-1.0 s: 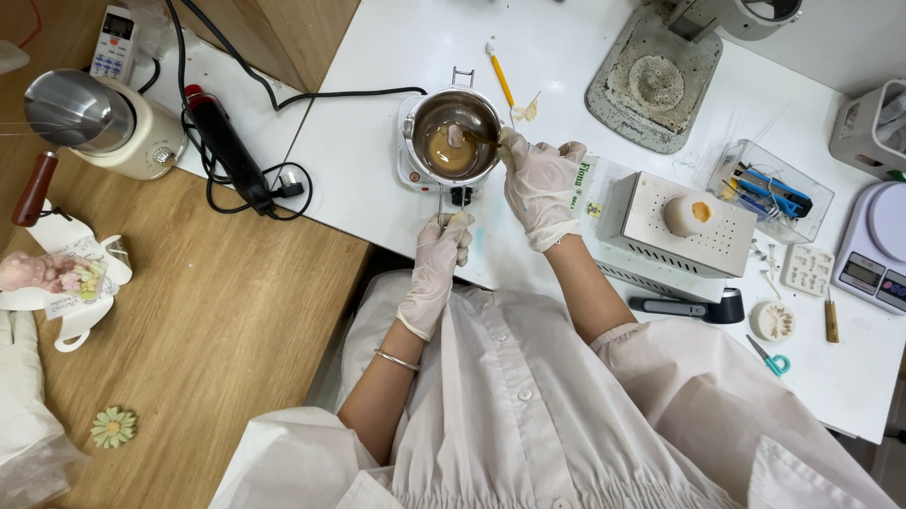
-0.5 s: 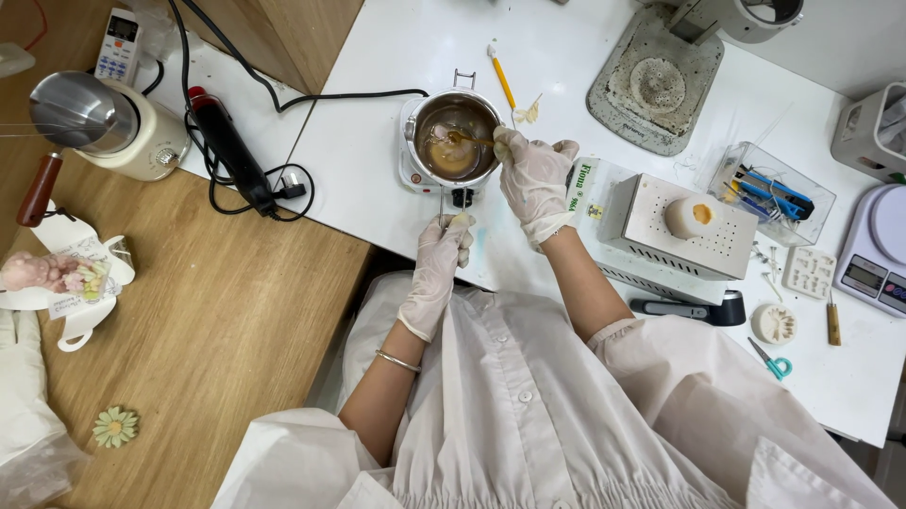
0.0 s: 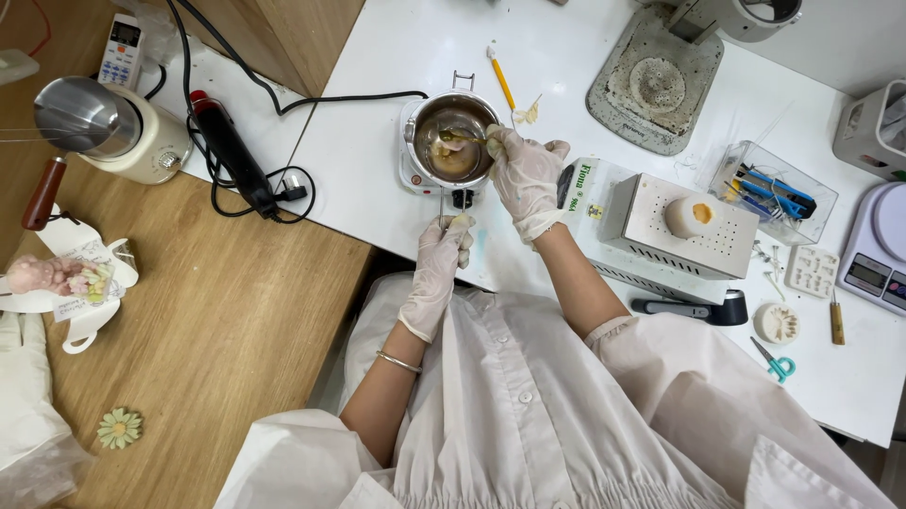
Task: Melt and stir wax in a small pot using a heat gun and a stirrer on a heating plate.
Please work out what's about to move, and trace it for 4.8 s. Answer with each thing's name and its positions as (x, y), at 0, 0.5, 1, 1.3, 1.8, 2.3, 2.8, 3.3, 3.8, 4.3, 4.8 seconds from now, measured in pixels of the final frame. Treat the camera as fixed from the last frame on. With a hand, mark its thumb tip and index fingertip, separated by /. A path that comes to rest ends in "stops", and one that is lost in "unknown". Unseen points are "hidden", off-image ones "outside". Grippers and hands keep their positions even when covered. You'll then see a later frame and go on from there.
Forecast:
gold stirring spoon: (471, 139) (484, 140) (484, 136) (494, 143) (490, 134) (481, 139) (471, 135) (472, 143) (476, 131) (472, 149) (481, 143)
left hand: (463, 216)/(469, 227) (464, 215)/(469, 227) (465, 216)/(470, 227) (467, 216)/(471, 227) (466, 215)/(469, 227) (466, 216)/(469, 227) (466, 216)/(470, 227) (465, 215)/(471, 226) (463, 214)/(470, 225) (461, 214)/(466, 225) (454, 210)/(456, 214)
right hand: (497, 142)/(491, 135) (506, 137)/(499, 136) (510, 125)/(497, 127) (509, 136)/(496, 135) (511, 124)/(491, 131) (491, 134)/(476, 146) (488, 141)/(472, 139) (489, 145)/(472, 139) (492, 135)/(482, 127) (484, 147)/(470, 150) (485, 151)/(493, 122)

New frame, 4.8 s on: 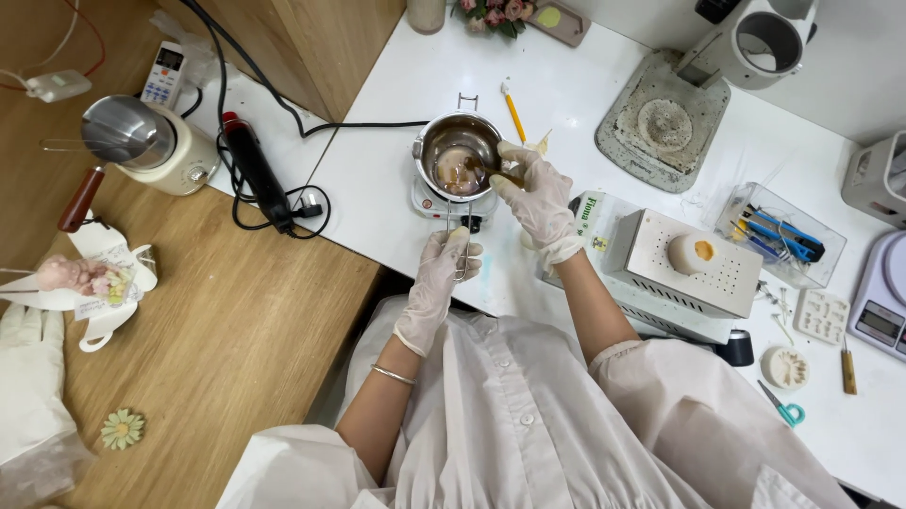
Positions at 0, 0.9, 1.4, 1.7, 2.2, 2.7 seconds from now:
small steel melting pot with wire handle: (462, 157) (388, 188) (388, 188) (388, 188) hidden hidden
gold stirring spoon: (490, 171) (388, 212) (388, 212) (388, 212) hidden hidden
left hand: (461, 233)/(464, 237) (304, 321)/(288, 318) (293, 377)/(228, 369) (296, 390)/(234, 371) (223, 379)/(234, 388) outside
right hand: (493, 178)/(502, 152) (428, 225)/(423, 203) (255, 339)/(226, 335) (249, 352)/(223, 351) (112, 426)/(76, 440) (88, 413)/(60, 424)

